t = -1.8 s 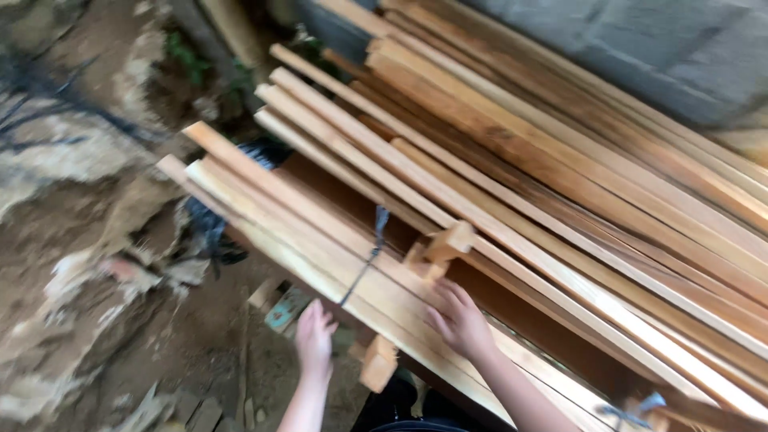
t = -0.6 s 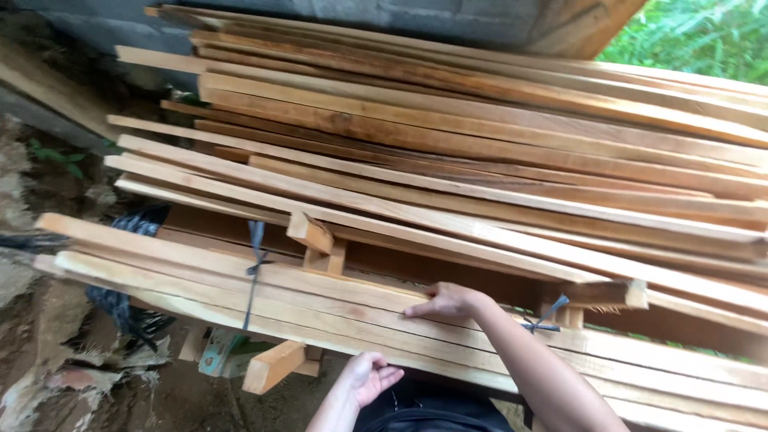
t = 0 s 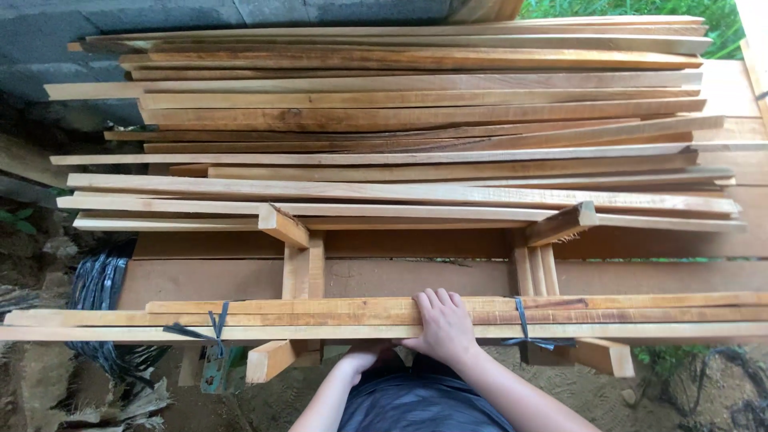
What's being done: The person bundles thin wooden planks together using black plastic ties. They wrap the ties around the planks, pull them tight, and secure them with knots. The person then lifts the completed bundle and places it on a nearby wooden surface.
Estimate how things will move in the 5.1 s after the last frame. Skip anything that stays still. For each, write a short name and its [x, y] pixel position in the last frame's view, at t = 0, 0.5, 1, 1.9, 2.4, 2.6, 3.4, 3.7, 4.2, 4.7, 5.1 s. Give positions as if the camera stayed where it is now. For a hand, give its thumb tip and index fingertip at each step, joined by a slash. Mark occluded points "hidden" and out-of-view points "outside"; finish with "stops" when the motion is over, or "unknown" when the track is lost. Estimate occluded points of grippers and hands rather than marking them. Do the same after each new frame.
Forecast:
bundle of thin wooden planks with two black ties: [390, 320] [424, 315] [457, 294] [462, 296] [473, 312] [444, 310] [406, 314] [394, 327] [362, 318] [361, 325] [376, 317]
left hand: [386, 336]/[394, 338] [464, 363]/[463, 378] [574, 280]/[550, 285] [569, 290]/[535, 289] [452, 332]/[446, 271] [444, 331]/[438, 286] [425, 318]/[403, 285] [218, 353]/[172, 348] [229, 325]/[253, 318] [241, 318]/[262, 299] [267, 375]/[286, 370]
right hand: [400, 344]/[417, 297] [471, 335]/[471, 331] [566, 309]/[531, 301] [568, 308]/[526, 301] [481, 329]/[501, 286] [474, 336]/[483, 295] [415, 303]/[418, 284] [298, 317]/[303, 294] [235, 305]/[262, 289] [231, 304]/[252, 301] [303, 291]/[310, 283]

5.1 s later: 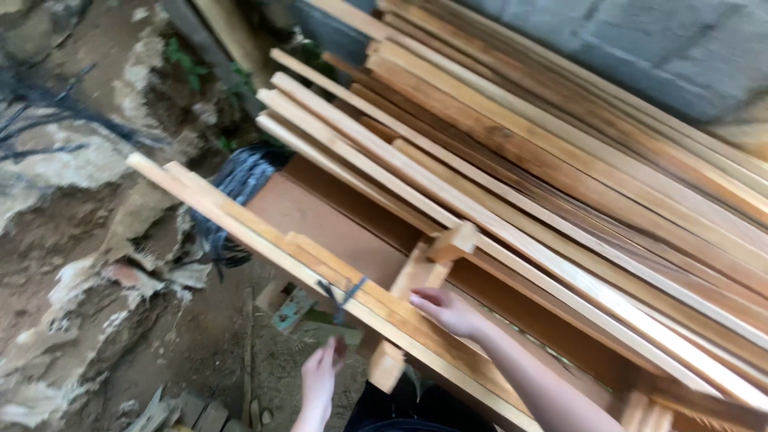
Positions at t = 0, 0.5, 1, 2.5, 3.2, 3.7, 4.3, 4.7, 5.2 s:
bundle of thin wooden planks with two black ties: [462, 366] [481, 377] [488, 374] [511, 376] [534, 403] [546, 407] [561, 404] [546, 401] [508, 383]
left hand: [330, 341]/[342, 345] [475, 367]/[463, 373] [480, 362]/[475, 364] [483, 410]/[468, 414] outside/[623, 420] outside/[599, 394] outside/[636, 409] outside/[561, 386] outside/[557, 394]
right hand: [414, 299]/[413, 290] [507, 363]/[506, 368] [486, 348]/[478, 362] [557, 380]/[554, 373] outside outside outside outside/[625, 430] [546, 359]/[545, 371]

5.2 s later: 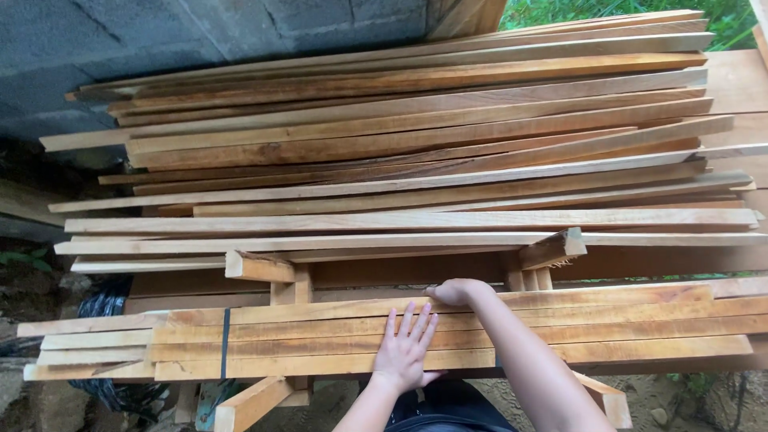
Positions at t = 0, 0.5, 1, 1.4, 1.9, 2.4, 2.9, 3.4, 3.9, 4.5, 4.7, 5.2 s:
bundle of thin wooden planks with two black ties: [384, 336] [382, 337] [377, 334] [359, 340] [349, 336] [349, 338] [354, 339] [369, 340] [390, 337] [384, 327] [379, 334] [383, 355]
left hand: [442, 376]/[433, 313] [444, 374]/[434, 314] [238, 381]/[233, 352] [208, 358]/[215, 373] [220, 353]/[224, 366] [204, 362]/[229, 368] [205, 366]/[230, 348] [229, 398]/[241, 389] [385, 369]/[395, 359] [374, 370]/[377, 352] [376, 366]/[383, 355] [411, 429]/outside
right hand: [421, 290]/[437, 296] [429, 289]/[440, 292] [275, 325]/[274, 305] [226, 329]/[268, 314] [225, 331]/[261, 322] [222, 323]/[256, 309] [223, 326]/[258, 311] [331, 322]/[339, 300] [385, 314]/[409, 303] [370, 345]/[405, 298] [370, 369]/[405, 314] [407, 364]/[414, 328]

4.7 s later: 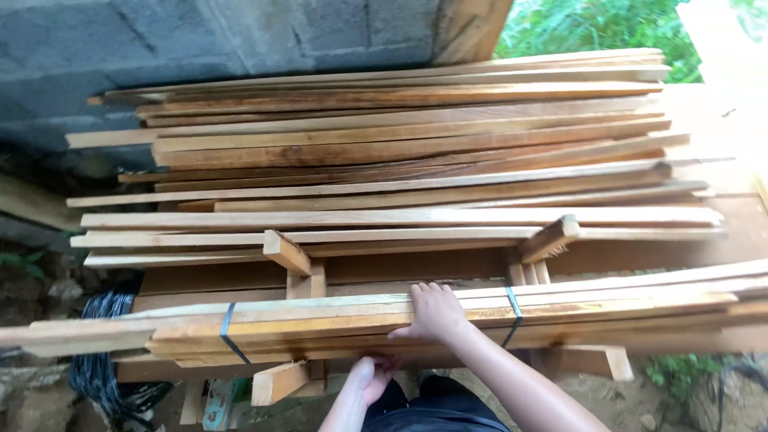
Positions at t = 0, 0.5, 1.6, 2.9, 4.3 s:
bundle of thin wooden planks with two black ties: [390, 322] [403, 334] [457, 333] [436, 348] [395, 346]
left hand: [384, 359]/[390, 350] [430, 393]/[431, 410] [559, 314]/[533, 315] [480, 363]/[476, 326] [410, 367]/[397, 319]
right hand: [390, 342]/[419, 295] [422, 341]/[428, 306] [566, 324]/[530, 322] [501, 365]/[510, 329] [408, 339]/[423, 321]

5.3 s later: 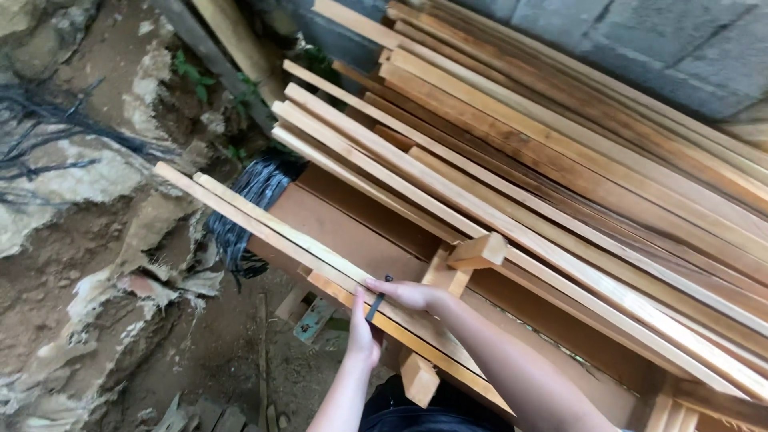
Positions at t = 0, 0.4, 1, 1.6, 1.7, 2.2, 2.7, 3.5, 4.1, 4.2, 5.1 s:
bundle of thin wooden planks with two black ties: [480, 378] [473, 369] [482, 380] [492, 388] [494, 384] [496, 367] [502, 372] [517, 388] [510, 377] [522, 381] [520, 380]
left hand: [354, 291]/[375, 289] [351, 289]/[371, 286] [393, 391]/[399, 401] [464, 367]/[457, 375] [465, 362]/[454, 367] [461, 370]/[456, 363] [462, 367]/[453, 380] [528, 406]/[531, 360] outside/[587, 395] outside/[599, 399] outside/[580, 388]
right hand: [368, 284]/[373, 292] [364, 282]/[360, 284] [491, 340]/[496, 359] [491, 347]/[487, 368] [494, 342]/[496, 371] [507, 342]/[532, 361] [523, 349]/[541, 354] [565, 418]/[569, 404] outside outside outside

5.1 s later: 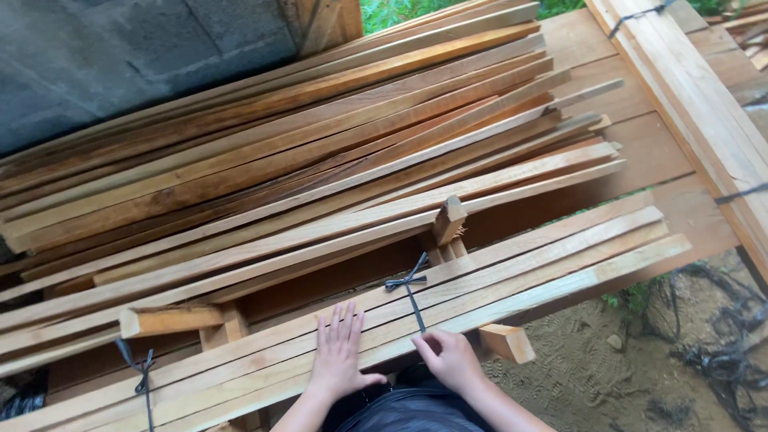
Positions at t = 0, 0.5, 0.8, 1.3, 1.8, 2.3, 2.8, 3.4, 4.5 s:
bundle of thin wooden planks with two black ties: [312, 354] [319, 354] [320, 356] [301, 362] [286, 374] [277, 371] [309, 361] [312, 362] [344, 395]
left hand: [383, 383]/[357, 311] [372, 381]/[362, 322] [374, 381]/[362, 322] [236, 388]/[230, 359] [150, 431]/outside outside outside [241, 413]/[268, 404] outside/[262, 377]
right hand: [415, 342]/[418, 346] [348, 297]/[384, 301] [350, 301]/[375, 298] [247, 366]/[251, 353] [147, 414]/[193, 389] [143, 412]/[182, 387] [295, 348]/[307, 320] [303, 360]/[328, 325] [387, 423]/[394, 331]

